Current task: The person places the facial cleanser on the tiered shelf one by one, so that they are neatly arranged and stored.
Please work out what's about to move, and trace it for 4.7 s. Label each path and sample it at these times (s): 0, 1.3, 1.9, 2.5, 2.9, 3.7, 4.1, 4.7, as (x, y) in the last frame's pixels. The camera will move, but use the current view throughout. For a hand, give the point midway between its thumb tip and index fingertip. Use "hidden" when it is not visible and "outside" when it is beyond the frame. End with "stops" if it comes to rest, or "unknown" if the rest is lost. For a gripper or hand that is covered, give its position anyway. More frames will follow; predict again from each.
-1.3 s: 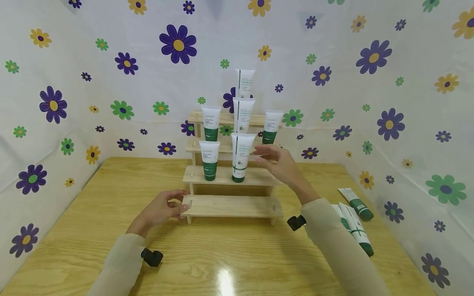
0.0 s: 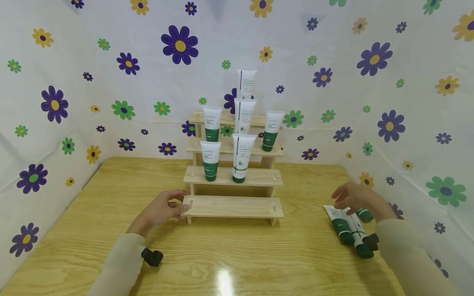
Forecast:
short white and green cleanser tube: (339, 224) (330, 224) (321, 213) (310, 191) (303, 180) (288, 164) (280, 161) (273, 162)
right hand: (332, 200) (326, 216) (317, 206) (307, 185) (302, 174) (290, 158) (283, 156) (276, 157)

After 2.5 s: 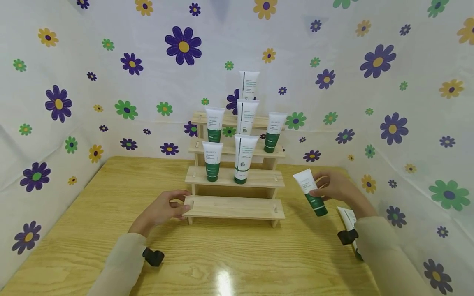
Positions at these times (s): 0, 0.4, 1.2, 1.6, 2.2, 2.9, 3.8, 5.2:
short white and green cleanser tube: (312, 192) (305, 182) (290, 165) (282, 163) (275, 164) stops
right hand: (309, 187) (304, 175) (292, 160) (285, 157) (278, 159) (277, 160) (277, 162) (305, 167)

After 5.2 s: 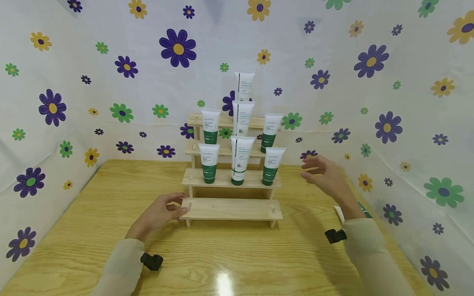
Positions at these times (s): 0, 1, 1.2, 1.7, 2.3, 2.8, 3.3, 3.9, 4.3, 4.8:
tall white cleanser tube with green cap: (340, 214) (340, 214) (340, 214) (353, 232) (347, 232) (340, 220) (319, 198) (297, 188) (287, 187) (270, 186)
right hand: (301, 167) (346, 204) (350, 212) (351, 220) (341, 221) (333, 210) (312, 191) (294, 181) (287, 180) (273, 179)

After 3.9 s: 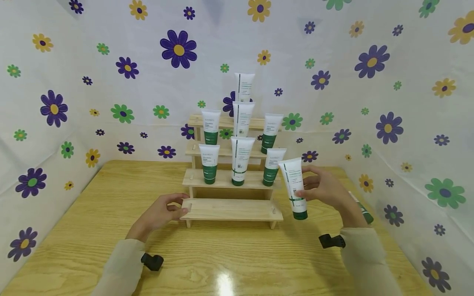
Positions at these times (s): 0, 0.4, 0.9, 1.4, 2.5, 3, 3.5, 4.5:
tall white cleanser tube with green cap: (295, 188) (287, 188) (271, 186) (254, 188) (235, 193) (232, 194) (229, 194) (223, 193)
right hand: (294, 181) (287, 181) (273, 180) (256, 183) (238, 188) (236, 190) (233, 191) (227, 190)

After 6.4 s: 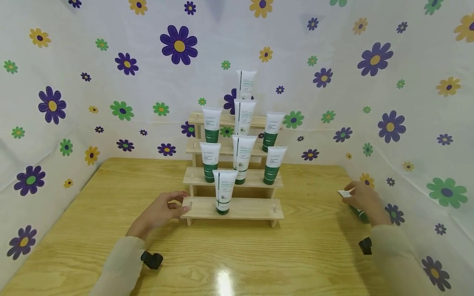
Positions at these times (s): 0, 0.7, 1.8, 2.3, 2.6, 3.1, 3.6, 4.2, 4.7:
short white and green cleanser tube: (355, 206) (351, 203) (342, 200) (338, 198) (332, 192) (316, 187) (302, 185) (295, 187) (288, 189)

